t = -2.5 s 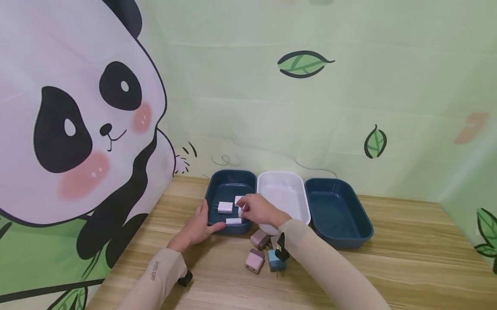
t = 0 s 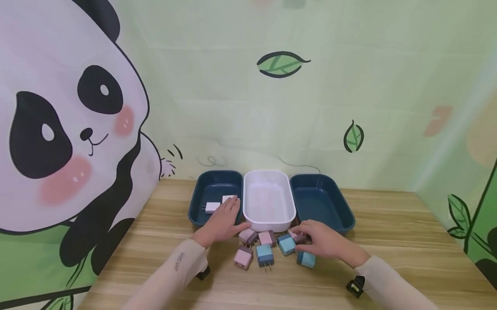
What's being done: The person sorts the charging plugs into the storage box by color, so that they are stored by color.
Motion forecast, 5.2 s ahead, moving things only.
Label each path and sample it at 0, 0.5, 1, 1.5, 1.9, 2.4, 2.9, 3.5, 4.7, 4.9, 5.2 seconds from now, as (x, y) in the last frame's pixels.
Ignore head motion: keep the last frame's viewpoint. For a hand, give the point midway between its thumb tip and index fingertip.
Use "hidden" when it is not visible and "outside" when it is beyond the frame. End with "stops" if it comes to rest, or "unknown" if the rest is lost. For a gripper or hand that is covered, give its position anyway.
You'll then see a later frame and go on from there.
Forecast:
blue charging plug: (307, 258) (307, 258) (307, 256) (306, 257) (306, 256) (305, 255) (303, 254) (300, 238) (285, 214) (281, 209) (274, 202)
right hand: (287, 235) (294, 242) (297, 249) (300, 250) (300, 250) (299, 248) (298, 245) (295, 230) (282, 209) (279, 205) (272, 199)

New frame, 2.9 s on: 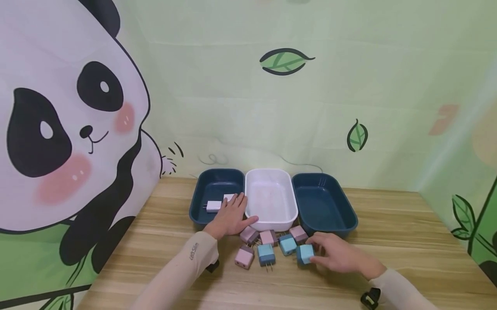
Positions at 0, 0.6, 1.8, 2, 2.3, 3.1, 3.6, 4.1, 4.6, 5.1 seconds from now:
blue charging plug: (305, 254) (302, 238) (287, 213) (283, 209) (276, 202) (268, 193) (265, 193) (264, 196) (260, 200) (260, 200)
right hand: (299, 245) (297, 230) (284, 209) (280, 205) (273, 198) (266, 189) (264, 190) (262, 192) (263, 189) (270, 207)

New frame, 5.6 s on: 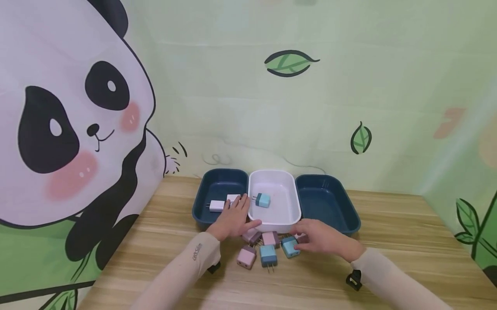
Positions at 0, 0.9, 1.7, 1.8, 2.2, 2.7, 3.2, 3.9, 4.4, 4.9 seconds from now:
blue charging plug: (290, 247) (290, 247) (290, 249) (290, 250) (289, 251) (288, 250) (288, 244) (289, 226) (289, 214) (289, 209)
right hand: (286, 234) (284, 240) (283, 242) (283, 243) (283, 244) (281, 243) (281, 236) (282, 220) (282, 209) (282, 204)

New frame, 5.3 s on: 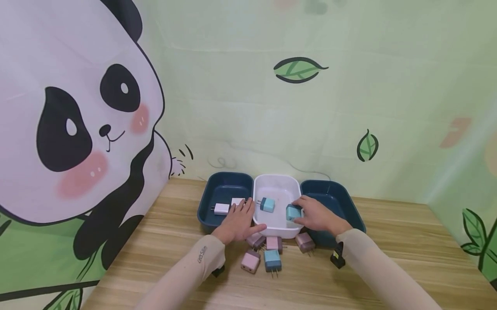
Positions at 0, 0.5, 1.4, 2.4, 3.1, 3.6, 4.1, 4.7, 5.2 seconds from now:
right hand: (286, 208) (285, 206) (284, 199) (284, 195) (284, 205) (280, 223) (271, 251) (268, 252) (269, 254)

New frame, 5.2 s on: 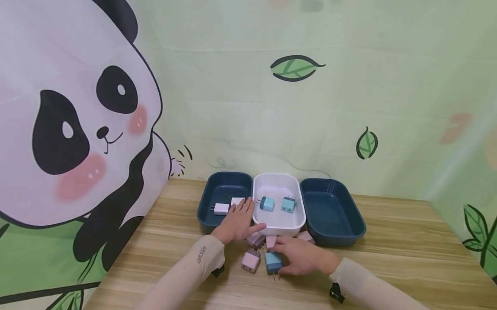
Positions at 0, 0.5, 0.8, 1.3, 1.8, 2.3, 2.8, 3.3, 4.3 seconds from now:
blue charging plug: (273, 263) (275, 267) (276, 267) (281, 255) (285, 240) (288, 224) (289, 214) (285, 210) (282, 209)
right hand: (269, 253) (270, 258) (272, 257) (276, 248) (280, 234) (283, 219) (284, 211) (280, 207) (278, 205)

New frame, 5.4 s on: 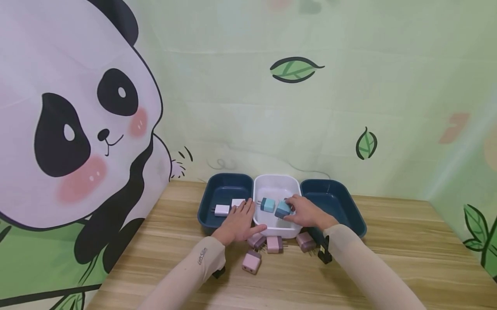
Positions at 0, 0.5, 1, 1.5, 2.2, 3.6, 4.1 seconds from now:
blue charging plug: (283, 210) (280, 214) (279, 215) (280, 221) stops
pink charging plug: (252, 263) (252, 263) (252, 263) (252, 263) (252, 263) (253, 263) (265, 257)
right hand: (278, 206) (276, 209) (275, 211) (285, 211) (333, 204) (340, 215) (339, 215)

